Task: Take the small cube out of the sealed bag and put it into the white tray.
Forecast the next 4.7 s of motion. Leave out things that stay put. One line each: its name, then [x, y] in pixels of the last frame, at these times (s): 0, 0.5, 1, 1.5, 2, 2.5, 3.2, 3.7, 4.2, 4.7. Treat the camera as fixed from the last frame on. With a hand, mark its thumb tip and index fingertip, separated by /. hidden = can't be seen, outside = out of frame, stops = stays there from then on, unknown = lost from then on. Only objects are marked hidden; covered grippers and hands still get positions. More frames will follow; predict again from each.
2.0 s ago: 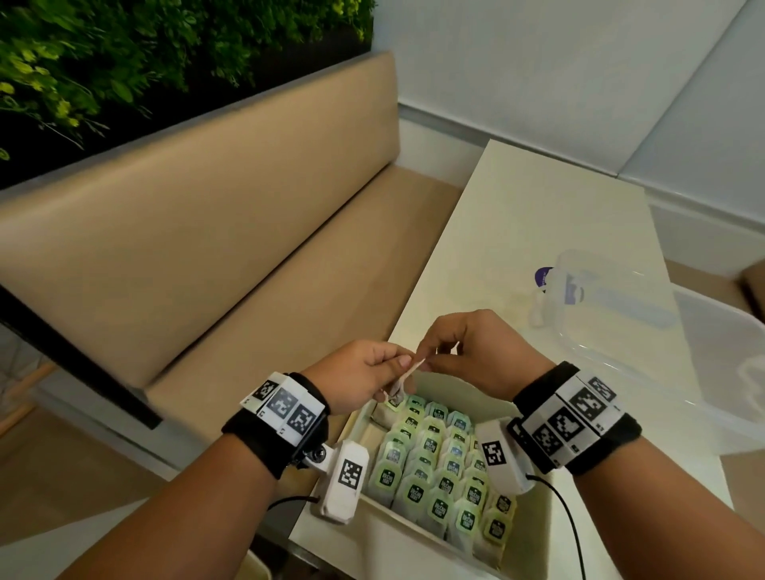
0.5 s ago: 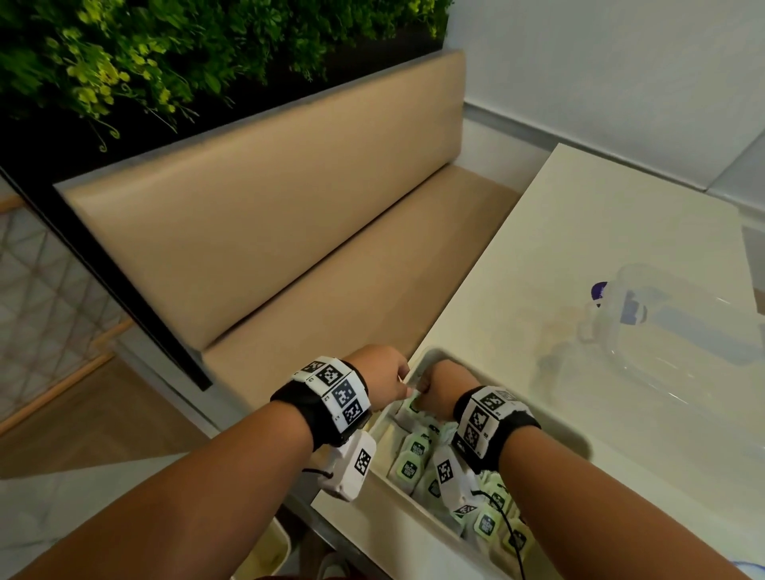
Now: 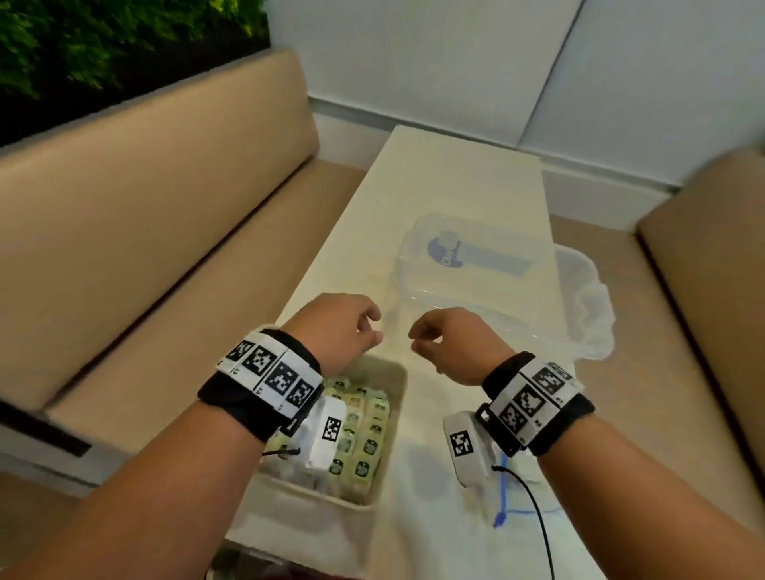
clear zip bag with blue seal: [516, 493] [541, 470] [537, 483] [551, 475] [547, 487] [552, 473] stops
small pale green cube packet: hidden hidden hidden hidden [580, 468] [600, 446] [478, 383] [339, 357] [238, 414] [239, 414]
small pale green cube packet: hidden hidden hidden hidden hidden [577, 433] [493, 363] [400, 344] [375, 353] [353, 355]
left hand: [383, 332]/[380, 317] [521, 458]/[527, 442] [510, 468]/[515, 436] [550, 477]/[530, 449] [544, 437]/[543, 434] [558, 429]/[554, 427] [450, 357]/[453, 358] [326, 333]/[330, 338] [244, 391]/[251, 389] [274, 398]/[275, 377]
right hand: [415, 341]/[411, 338] [551, 473]/[548, 449] [566, 488]/[547, 443] [563, 496]/[551, 446] [550, 482]/[550, 439] [545, 444]/[556, 440] [477, 377]/[466, 370] [388, 350]/[387, 357] [363, 363]/[366, 363] [340, 369]/[347, 371]

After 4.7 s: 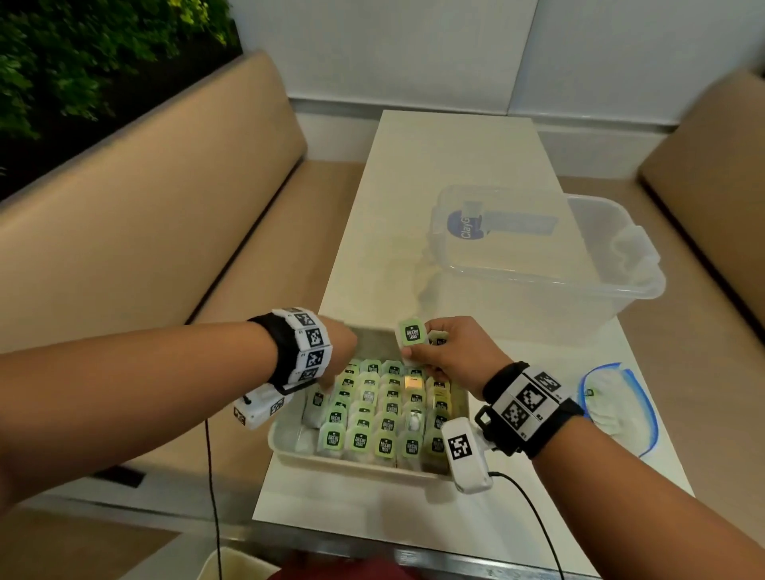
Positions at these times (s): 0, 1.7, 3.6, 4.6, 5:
clear zip bag with blue seal: [616, 407] [616, 407] [616, 407] [609, 429] [621, 425]
small pale green cube packet: [412, 334] [410, 339] hidden [312, 430] [312, 430]
left hand: [337, 391]/[332, 371] [329, 403]/[328, 374] [399, 382]/[382, 364] [607, 426]/[599, 400] [615, 426]/[595, 407]
right hand: [403, 349]/[408, 350] [403, 349]/[403, 348] [523, 339]/[516, 328] [630, 431]/[607, 395] [641, 430]/[605, 398]

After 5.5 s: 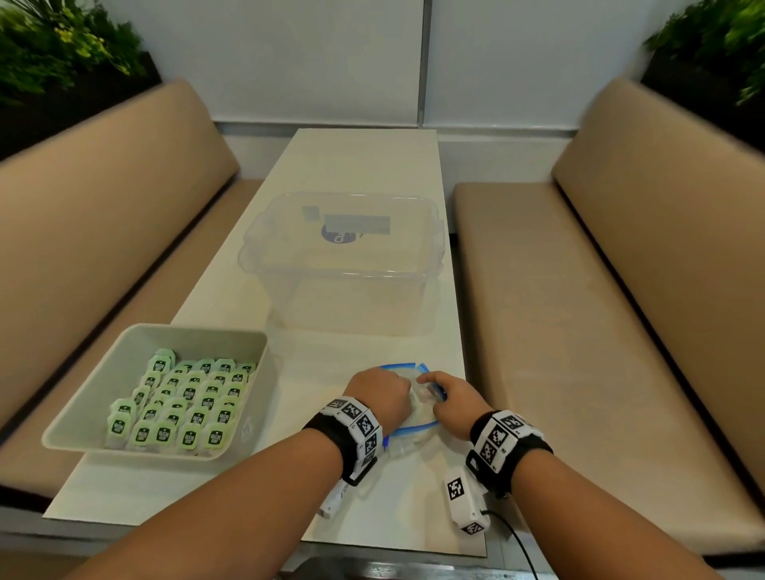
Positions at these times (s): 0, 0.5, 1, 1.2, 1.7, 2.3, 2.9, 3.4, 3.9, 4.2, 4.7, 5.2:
clear zip bag with blue seal: [415, 404] [387, 411] [346, 377] stops
small pale green cube packet: hidden [375, 357] [320, 327] [284, 321] [198, 309] [182, 307] [238, 369] [238, 369] [238, 369] [238, 369] hidden hidden
small pale green cube packet: hidden hidden hidden hidden hidden [218, 310] [266, 330] [266, 340] [234, 325] [230, 318] [231, 340] [232, 360]
left hand: [403, 392]/[393, 395] [367, 337]/[378, 339] [316, 327]/[321, 313] [282, 321]/[280, 311] [196, 310]/[199, 287] [180, 298]/[187, 293] [246, 376]/[231, 377] [257, 366]/[242, 365] [240, 323]/[239, 321] [231, 309]/[237, 311] [238, 373]/[242, 372] [252, 348]/[256, 335]
right hand: [444, 409]/[417, 384] [380, 387]/[399, 351] [311, 353]/[305, 342] [271, 346]/[272, 339] [174, 319]/[197, 331] [200, 312]/[206, 318] [277, 332]/[275, 331] [278, 350]/[272, 337] [238, 340]/[246, 335] [235, 332]/[236, 337] [279, 336]/[275, 333] [270, 336]/[272, 338]

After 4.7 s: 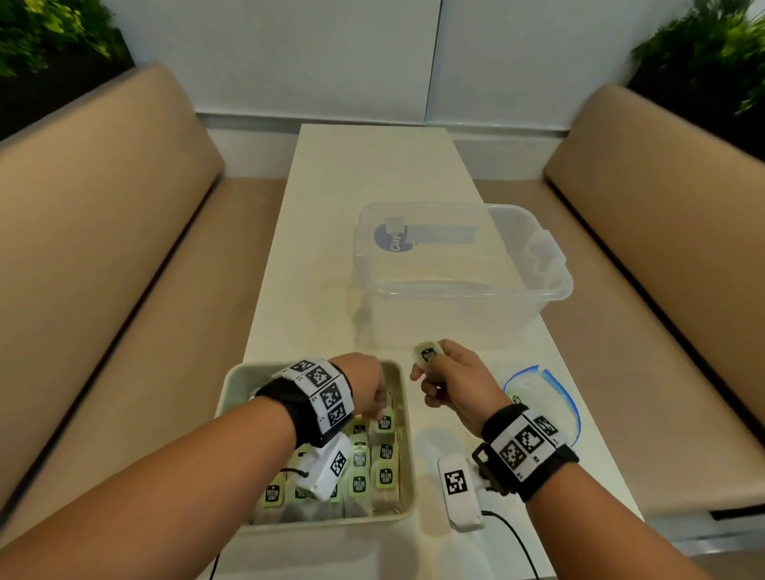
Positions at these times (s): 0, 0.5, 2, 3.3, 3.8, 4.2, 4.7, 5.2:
clear zip bag with blue seal: [544, 402] [544, 402] [544, 402] [547, 423] [548, 438] [543, 424] stops
small pale green cube packet: [389, 378] [382, 399] hidden hidden hidden hidden hidden hidden
small pale green cube packet: hidden hidden hidden hidden [543, 411] [540, 400] [483, 382] [406, 379]
left hand: [379, 410]/[375, 408] [409, 384]/[398, 367] [427, 367]/[423, 365] [544, 429]/[523, 422] [535, 405]/[530, 398] [525, 390]/[535, 395] [458, 363]/[460, 364] [401, 371]/[403, 367]
right hand: [428, 366]/[425, 364] [419, 368]/[417, 368] [477, 388]/[468, 375] [547, 451]/[533, 401] [546, 450]/[533, 407] [537, 418]/[525, 374] [467, 391]/[478, 387] [405, 379]/[406, 389]

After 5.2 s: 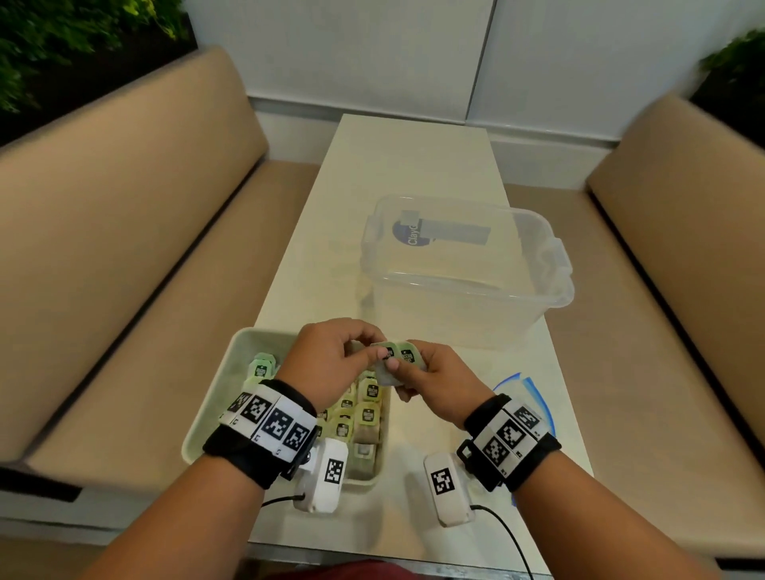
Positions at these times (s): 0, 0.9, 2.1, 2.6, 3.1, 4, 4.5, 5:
clear zip bag with blue seal: [526, 401] [526, 401] [526, 401] [526, 401] [526, 401] [526, 401] [517, 437] [509, 426]
small pale green cube packet: [386, 358] [361, 339] [366, 413] [366, 413] hidden hidden hidden hidden
small pale green cube packet: [409, 355] [398, 355] [396, 373] [374, 381] [374, 414] hidden hidden hidden
left hand: [383, 350]/[385, 346] [360, 343]/[367, 327] [393, 397]/[381, 375] [377, 367]/[375, 369] [356, 447]/[357, 436] [372, 429]/[360, 420] [502, 389]/[479, 379] [479, 398]/[487, 382]
right hand: [388, 359]/[389, 370] [371, 350]/[377, 359] [394, 383]/[395, 387] [385, 391]/[392, 383] [386, 407]/[391, 382] [402, 400]/[402, 383] [519, 395]/[520, 385] [518, 430]/[520, 422]

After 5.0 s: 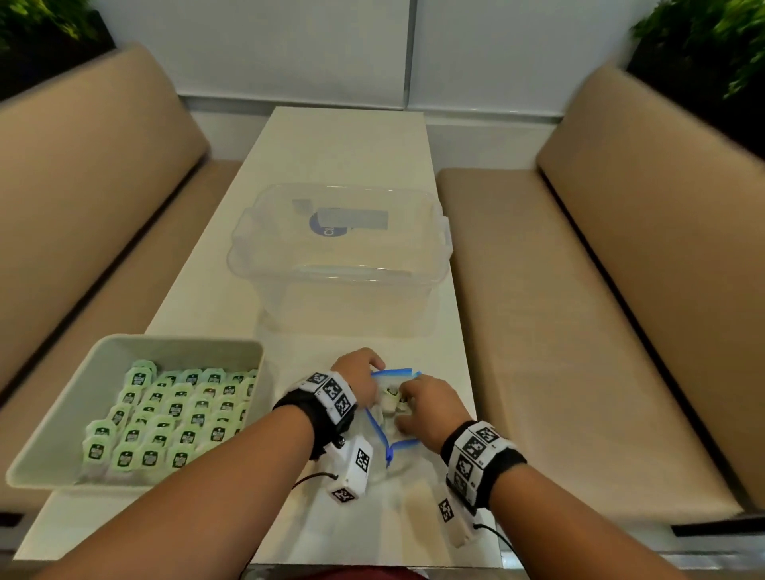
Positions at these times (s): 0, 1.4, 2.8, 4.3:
clear zip bag with blue seal: [392, 415] [381, 389] stops
small pale green cube packet: hidden [374, 367] [215, 387] [182, 387]
small pale green cube packet: hidden hidden [257, 339] [221, 345]
left hand: [369, 389]/[381, 371] [382, 339]/[380, 350] [213, 382]/[199, 386] [204, 329]/[214, 329]
right hand: [404, 419]/[408, 410] [390, 366]/[382, 361] [265, 336]/[265, 339] [217, 356]/[217, 369]

